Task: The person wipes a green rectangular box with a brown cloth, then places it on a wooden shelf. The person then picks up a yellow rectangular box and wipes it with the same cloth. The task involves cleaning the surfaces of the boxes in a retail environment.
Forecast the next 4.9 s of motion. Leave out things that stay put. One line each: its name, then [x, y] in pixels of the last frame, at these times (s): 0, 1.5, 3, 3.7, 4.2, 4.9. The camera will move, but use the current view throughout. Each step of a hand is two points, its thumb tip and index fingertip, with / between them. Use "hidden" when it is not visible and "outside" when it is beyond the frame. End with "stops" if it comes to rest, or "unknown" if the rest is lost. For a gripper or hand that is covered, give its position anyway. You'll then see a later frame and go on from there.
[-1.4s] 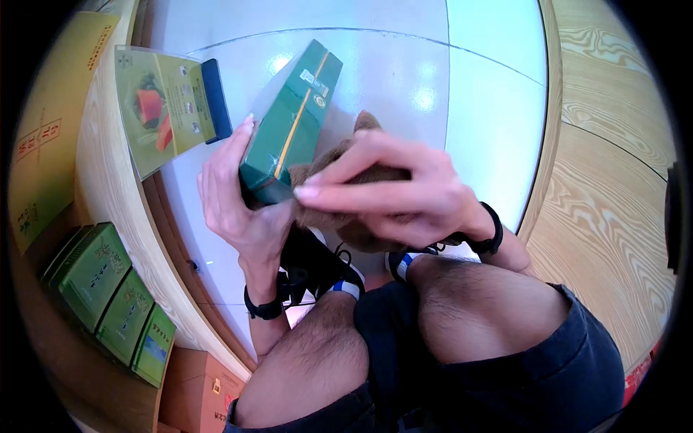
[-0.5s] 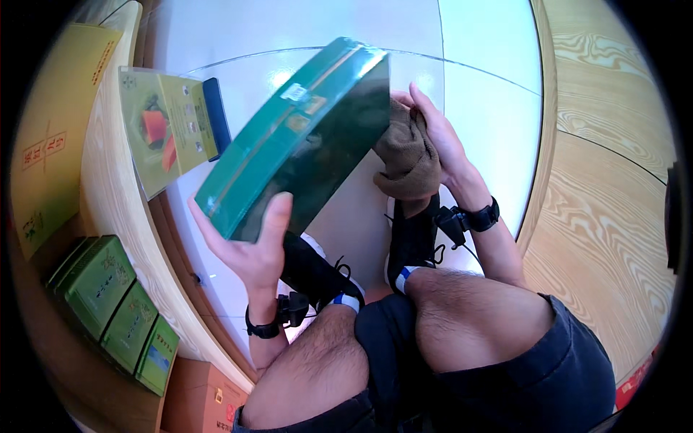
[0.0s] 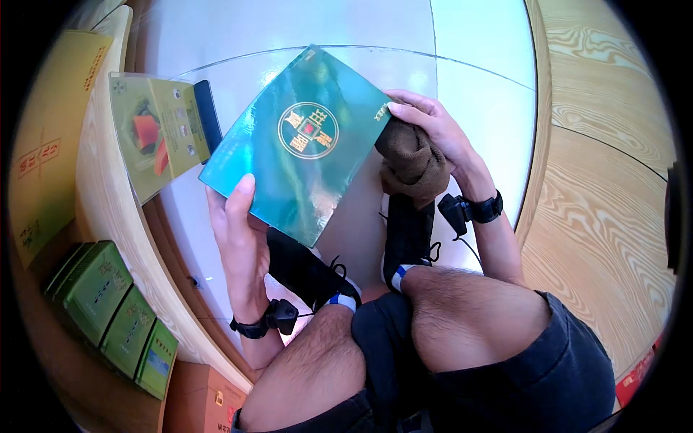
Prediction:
green box with gold stripe: [300, 143] [314, 161] [302, 161] [291, 186] [309, 130] [306, 150]
brown cloth: [413, 160] [415, 155] [396, 136] [354, 167] [360, 158] [379, 154]
left hand: [243, 173]/[234, 153] [307, 195]/[245, 158] [306, 192]/[257, 158] [310, 186]/[270, 148] [311, 184]/[270, 151] [310, 188]/[266, 154]
right hand: [393, 102]/[374, 102] [375, 90]/[370, 103] [372, 98]/[371, 81] [321, 166]/[296, 138] [335, 187]/[308, 153] [362, 202]/[332, 177]

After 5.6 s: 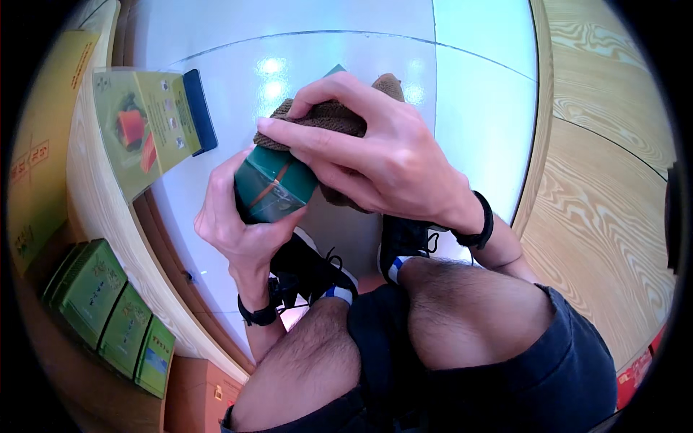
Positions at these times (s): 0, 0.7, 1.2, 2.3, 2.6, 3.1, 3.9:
green box with gold stripe: [278, 173] [285, 157] [285, 154] [287, 152] [285, 153] stops
brown cloth: [332, 121] [343, 117] [350, 112] [357, 102] [357, 101] [359, 98] [362, 95]
left hand: [298, 185]/[252, 153] [299, 180]/[250, 153] [302, 181]/[249, 152] [300, 185]/[242, 157] [300, 189]/[237, 162] [297, 194]/[232, 168] [290, 199]/[227, 171]
right hand: [313, 155]/[274, 126] [331, 143]/[299, 112] [335, 135]/[306, 103] [339, 118]/[317, 91] [339, 117]/[319, 88] [341, 112]/[323, 84] [348, 103]/[323, 76]

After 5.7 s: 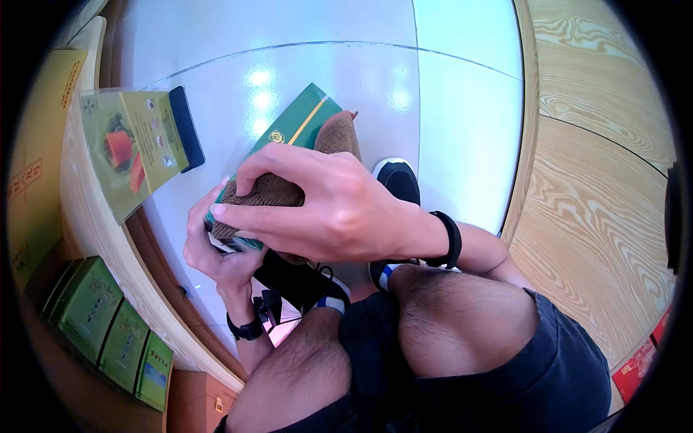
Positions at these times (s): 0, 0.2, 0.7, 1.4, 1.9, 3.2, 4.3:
green box with gold stripe: [285, 132] [281, 136] [246, 217] [252, 197] [253, 191] [257, 181] [258, 175]
brown cloth: [279, 192] [275, 196] [290, 170] [303, 148] [309, 139] [327, 137] [337, 131]
left hand: [266, 209]/[212, 192] [269, 212]/[212, 196] [273, 218]/[213, 197] [277, 220]/[211, 198] [275, 220]/[209, 198] stops
right hand: [262, 228]/[227, 213] [263, 228]/[226, 215] [276, 202]/[241, 187] [280, 174]/[253, 159] [283, 163]/[264, 146] [298, 127]/[286, 115] [312, 109]/[300, 96]

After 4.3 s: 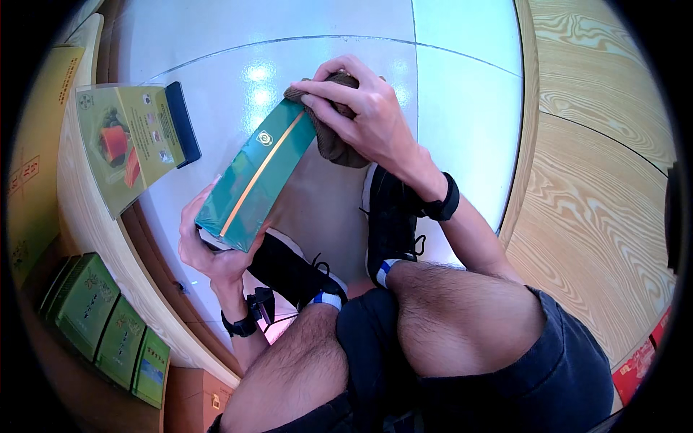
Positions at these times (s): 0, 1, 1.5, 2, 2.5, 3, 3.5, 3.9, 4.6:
green box with gold stripe: [256, 169] [262, 166] [279, 185] [278, 213] [315, 123] [338, 73] outside hidden hidden
brown cloth: [336, 124] [362, 119] [385, 156] [385, 178] [402, 138] [422, 119] [593, 117] hidden hidden
left hand: [269, 214]/[203, 193] [270, 219]/[204, 197] [261, 228]/[219, 218] [221, 253]/[198, 234] [196, 305]/[165, 281] [161, 343]/[153, 332] outside/[123, 413] unknown
right hand: [311, 103]/[299, 89] [348, 78]/[347, 72] [344, 153]/[316, 103] [328, 171]/[296, 141] [372, 129]/[355, 93] [389, 101]/[380, 65] [531, 47]/outside unknown

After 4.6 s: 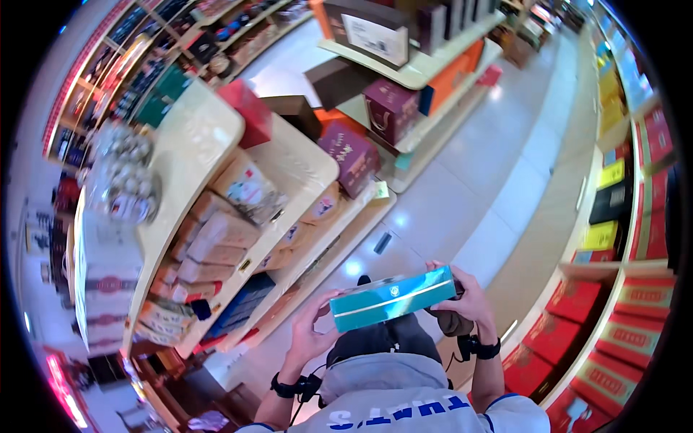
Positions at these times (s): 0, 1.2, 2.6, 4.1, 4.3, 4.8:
green box with gold stripe: [393, 297] [190, 240] [173, 141] [175, 122] [175, 120] [169, 115]
brown cloth: [453, 320] [304, 273] [274, 138] [261, 94] [256, 93] [244, 94]
left hand: [350, 323]/[337, 291] [210, 287]/[180, 286] [182, 189]/[156, 172] [193, 181]/[171, 175] [195, 180]/[171, 172] [202, 174]/[178, 167]
right hand: [430, 306]/[434, 263] [289, 229]/[297, 184] [235, 117]/[248, 112] [220, 104]/[216, 80] [218, 104]/[212, 80] [208, 100]/[202, 75]

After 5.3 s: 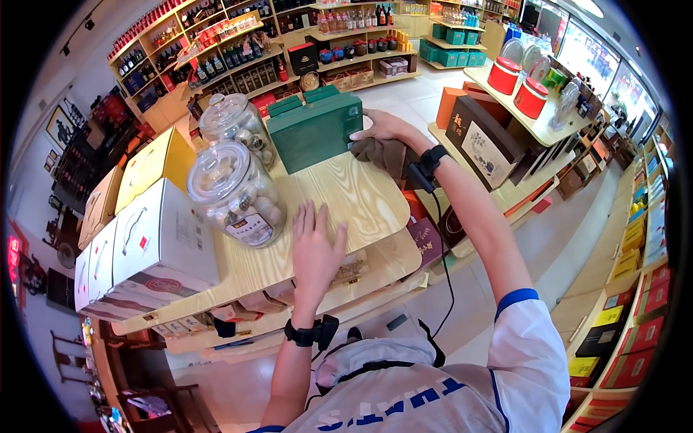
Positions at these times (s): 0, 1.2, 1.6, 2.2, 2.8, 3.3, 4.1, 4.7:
brown cloth: [381, 155] [415, 179] [499, 336] [474, 397] [419, 428] outside outside outside
left hand: [341, 225]/[321, 207] [335, 227]/[317, 207] [324, 221]/[312, 201] [358, 305]/[360, 289] [358, 331]/[367, 319] [362, 349]/[370, 337] [368, 365]/[372, 353] [369, 344]/[370, 337]
right hand: [351, 142]/[347, 111] [389, 149]/[391, 133] [509, 304]/[505, 297] [509, 381]/[488, 374] [443, 424]/[438, 419] outside/[438, 431] outside [409, 426]/[413, 424]

